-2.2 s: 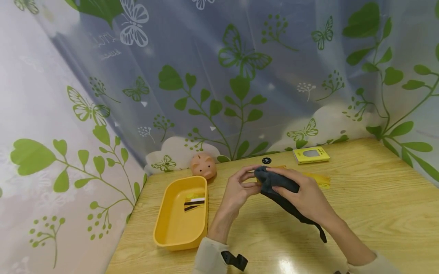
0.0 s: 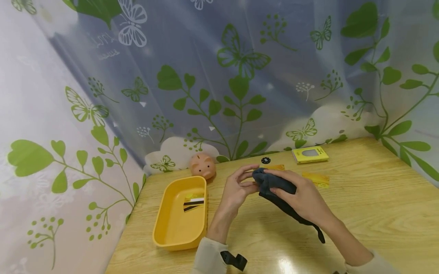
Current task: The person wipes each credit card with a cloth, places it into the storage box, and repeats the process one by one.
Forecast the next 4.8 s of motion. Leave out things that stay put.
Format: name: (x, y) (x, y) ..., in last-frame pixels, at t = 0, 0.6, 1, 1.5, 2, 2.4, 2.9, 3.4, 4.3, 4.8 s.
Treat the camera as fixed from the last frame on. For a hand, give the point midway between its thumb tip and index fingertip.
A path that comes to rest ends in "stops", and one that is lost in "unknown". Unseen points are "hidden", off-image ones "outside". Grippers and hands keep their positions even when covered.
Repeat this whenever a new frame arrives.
dark blue cloth: (279, 190) (291, 181) (306, 174) (302, 173) (302, 173) (302, 172) (301, 173) (299, 173) (278, 189) (277, 191)
yellow credit card: (274, 167) (261, 176) (261, 174) (260, 175) (259, 176) (259, 174) (260, 171) (261, 170) (279, 168) (277, 168)
left hand: (258, 174) (254, 174) (249, 173) (249, 173) (251, 174) (250, 174) (251, 172) (250, 169) (262, 173) (262, 174)
right hand: (267, 178) (278, 168) (292, 161) (289, 159) (290, 159) (290, 159) (290, 159) (288, 161) (267, 177) (266, 179)

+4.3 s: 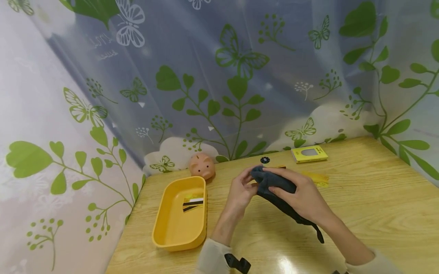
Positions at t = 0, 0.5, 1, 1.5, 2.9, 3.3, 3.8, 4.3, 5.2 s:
dark blue cloth: (277, 189) (276, 191) (280, 186) (292, 179) (274, 191) (275, 190) (284, 184) (300, 175) (277, 188)
yellow credit card: (278, 167) (276, 168) (258, 180) (261, 173) (275, 168) (275, 169) (260, 177) (262, 172) (279, 167)
right hand: (266, 177) (265, 179) (270, 173) (280, 166) (263, 180) (265, 179) (273, 172) (288, 162) (266, 176)

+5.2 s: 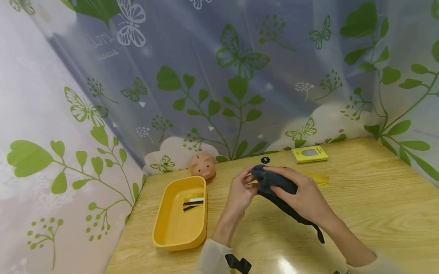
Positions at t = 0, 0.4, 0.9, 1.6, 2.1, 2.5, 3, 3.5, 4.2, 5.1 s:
dark blue cloth: (278, 188) (276, 190) (280, 186) (294, 179) (306, 172) (308, 173) (318, 177) (323, 182) (326, 185) (327, 185)
yellow credit card: (279, 167) (277, 168) (258, 178) (261, 172) (258, 170) (248, 172) (228, 171) (204, 177) (189, 188) (192, 196)
left hand: (261, 174) (261, 174) (259, 173) (253, 171) (249, 169) (239, 169) (222, 169) (199, 175) (183, 185) (188, 191)
right hand: (267, 176) (265, 178) (270, 174) (283, 166) (294, 159) (295, 160) (304, 164) (310, 168) (312, 171) (313, 172)

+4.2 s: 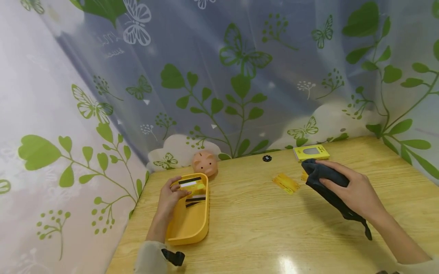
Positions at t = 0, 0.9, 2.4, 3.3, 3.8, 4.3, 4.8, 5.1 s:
dark blue cloth: (327, 183) (328, 182) (330, 181) (313, 167) (312, 164) (316, 163) (318, 165) (320, 163)
yellow credit card: (192, 185) (195, 193) (196, 197) stops
left hand: (186, 182) (190, 188) (192, 183) (231, 168) (250, 174) (268, 175) (280, 177) (283, 179)
right hand: (313, 168) (314, 169) (316, 168) (302, 154) (300, 151) (305, 149) (307, 152) (309, 150)

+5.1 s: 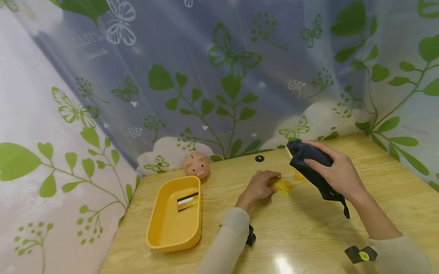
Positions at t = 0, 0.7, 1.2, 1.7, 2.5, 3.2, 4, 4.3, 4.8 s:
dark blue cloth: (311, 163) (313, 166) (312, 167) (312, 167) (311, 167) (288, 174) (270, 181) (271, 180) (274, 178)
yellow credit card: (281, 185) (276, 190) (275, 189) (274, 188) (270, 182) (261, 173) hidden hidden (249, 171)
left hand: (276, 179) (268, 188) (267, 185) (265, 186) (263, 176) (259, 172) (257, 171) (255, 169) (252, 169)
right hand: (300, 150) (301, 152) (300, 153) (301, 153) (298, 154) (276, 161) (258, 170) (260, 169) (263, 167)

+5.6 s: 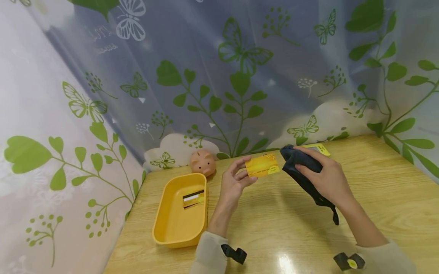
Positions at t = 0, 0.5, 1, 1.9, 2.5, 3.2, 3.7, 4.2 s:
dark blue cloth: (303, 167) (282, 179) (274, 186) (286, 179) (299, 170) (274, 187) (283, 181) (301, 169)
yellow credit card: (262, 166) (258, 172) (275, 164) (260, 172) (264, 169) (273, 165) (259, 174) (262, 171)
right hand: (291, 156) (271, 167) (263, 176) (275, 166) (287, 158) (263, 177) (272, 169) (290, 157)

